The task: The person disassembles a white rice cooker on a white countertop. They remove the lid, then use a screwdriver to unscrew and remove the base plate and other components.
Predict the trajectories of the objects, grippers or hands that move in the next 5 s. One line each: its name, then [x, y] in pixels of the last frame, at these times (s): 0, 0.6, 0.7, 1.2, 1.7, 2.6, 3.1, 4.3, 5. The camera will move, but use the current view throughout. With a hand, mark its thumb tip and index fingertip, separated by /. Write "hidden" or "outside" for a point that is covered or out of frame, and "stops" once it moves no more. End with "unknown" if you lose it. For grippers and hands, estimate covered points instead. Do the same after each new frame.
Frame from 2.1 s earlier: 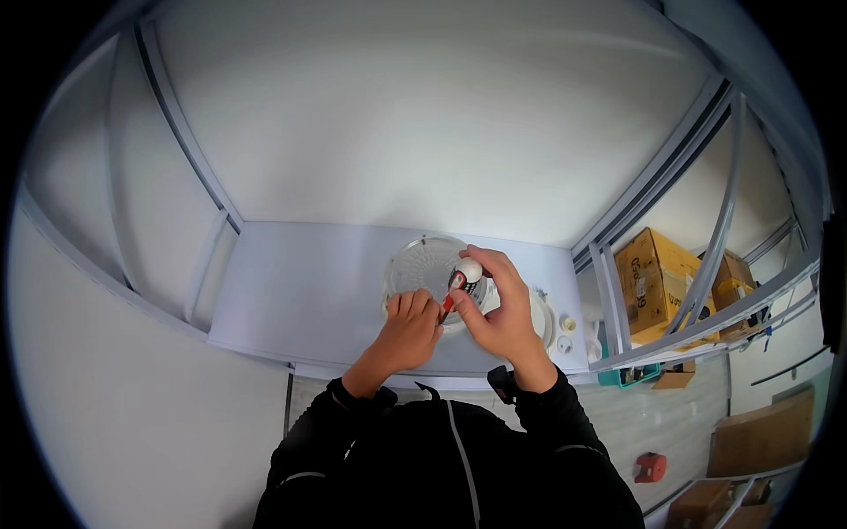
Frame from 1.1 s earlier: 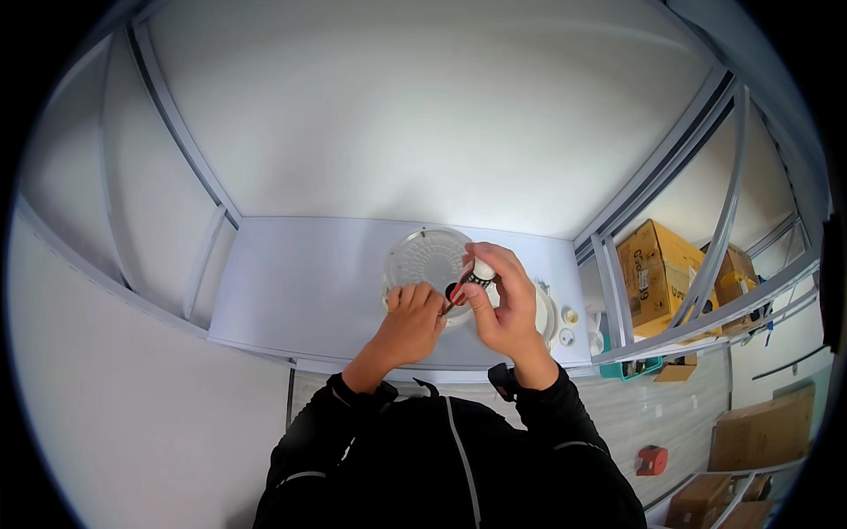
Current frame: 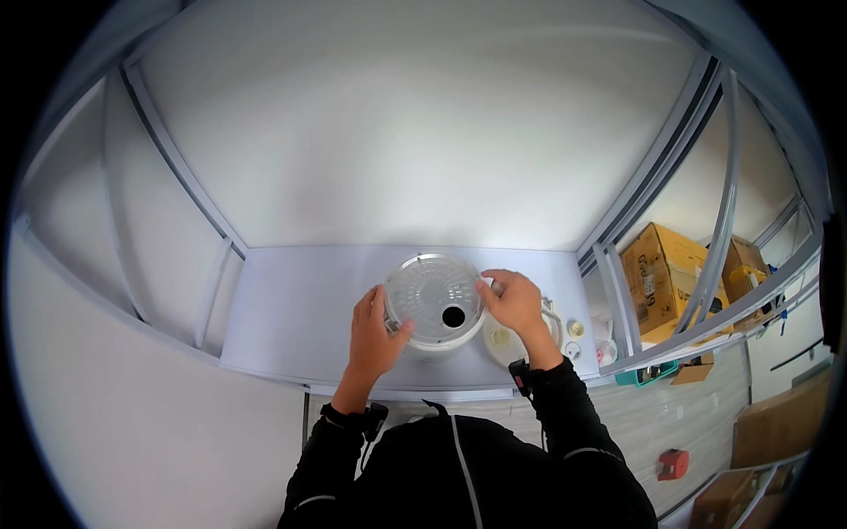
red and white screwdriver: [496, 287] [488, 288] [478, 296] [380, 327] [357, 359] [355, 341] [443, 332] [466, 285] [559, 271]
round metal inner lid plate: [435, 298] [428, 289] [416, 290] [322, 310] [320, 339] [329, 331] stops
translucent white sealing ring: hidden hidden hidden [436, 297] [436, 297] [436, 297] [436, 297] [432, 301] [380, 312]
left hand: [410, 325]/[379, 288] [420, 346]/[371, 280] [408, 350]/[358, 283] [320, 367]/[282, 299] [312, 379]/[289, 325] [326, 352]/[311, 322] [383, 342]/[378, 316] [442, 354]/[429, 343] [425, 362]/[410, 352]
right hand: [478, 283]/[484, 273] [470, 294]/[473, 271] [460, 302]/[462, 274] [366, 333]/[371, 300] [350, 363]/[356, 353] [346, 352]/[353, 320] [434, 339]/[468, 294] [460, 297]/[465, 266] [570, 304]/[613, 279]

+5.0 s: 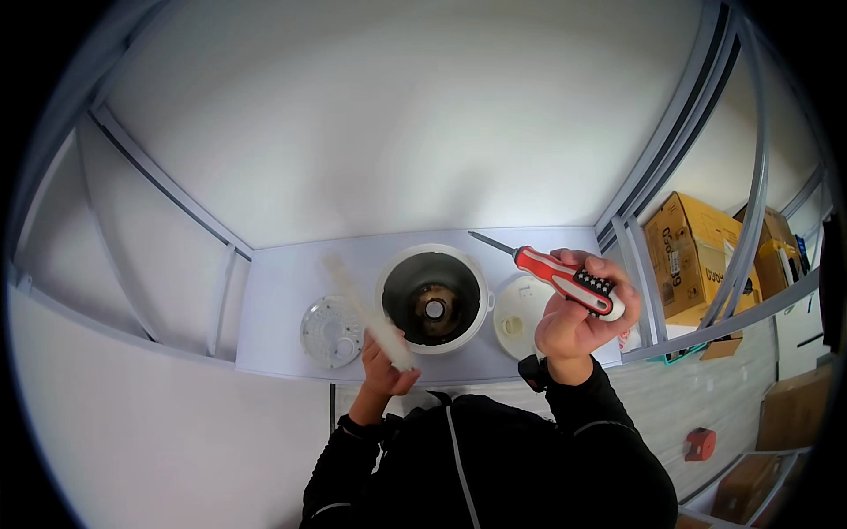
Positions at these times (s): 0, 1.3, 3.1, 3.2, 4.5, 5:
red and white screwdriver: [552, 272] [525, 280] [467, 398] [467, 399] [464, 389] [466, 389]
left hand: [423, 363]/[406, 353] [423, 319]/[375, 293] [468, 392]/[474, 395] [466, 391]/[471, 393] [466, 378]/[469, 379] [466, 379]/[470, 380]
right hand: [566, 313]/[621, 281] [531, 302]/[570, 261] [461, 426]/[477, 399] [460, 426]/[474, 400] [475, 408]/[470, 393] [475, 409]/[471, 391]

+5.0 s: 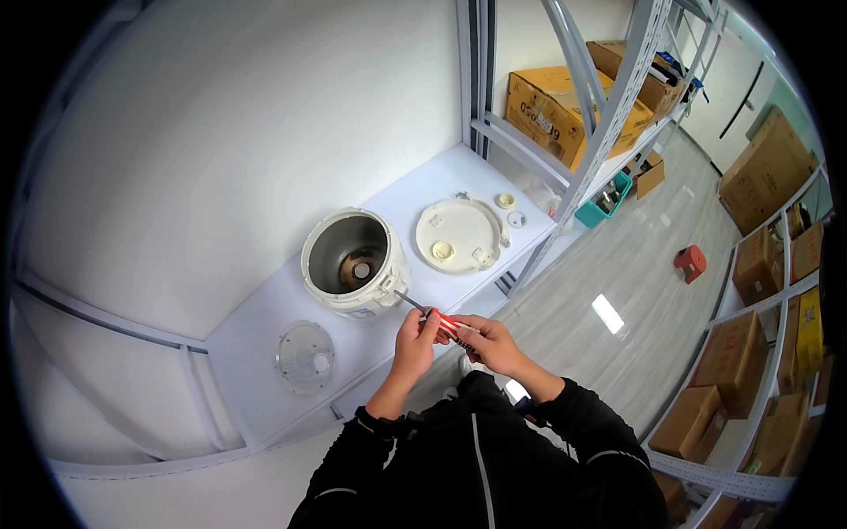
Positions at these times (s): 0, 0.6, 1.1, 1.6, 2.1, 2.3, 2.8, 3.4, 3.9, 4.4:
right hand: [459, 329]/[446, 319] [454, 332]/[446, 317] [451, 341]/[451, 312] [450, 341]/[454, 315] [450, 343]/[454, 318] [457, 339]/[458, 320] [457, 334]/[458, 317] [461, 328]/[458, 324] [458, 333]/[456, 316] [453, 345]/[453, 318]

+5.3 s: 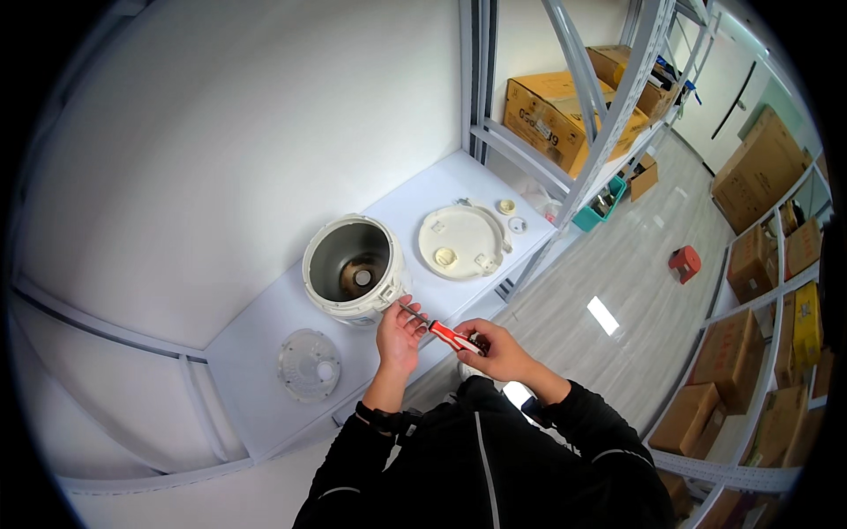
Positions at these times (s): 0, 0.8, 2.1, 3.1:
red and white screwdriver: [445, 333] [504, 312] [494, 238] [465, 262]
small screw: [398, 303] [454, 296] hidden [445, 290]
left hand: [393, 303]/[406, 297] [447, 295]/[451, 291] [436, 300]/[419, 299] [401, 297]/[369, 320]
right hand: [459, 356]/[455, 332] [520, 325]/[513, 311] [519, 237]/[503, 235] [489, 255]/[471, 254]

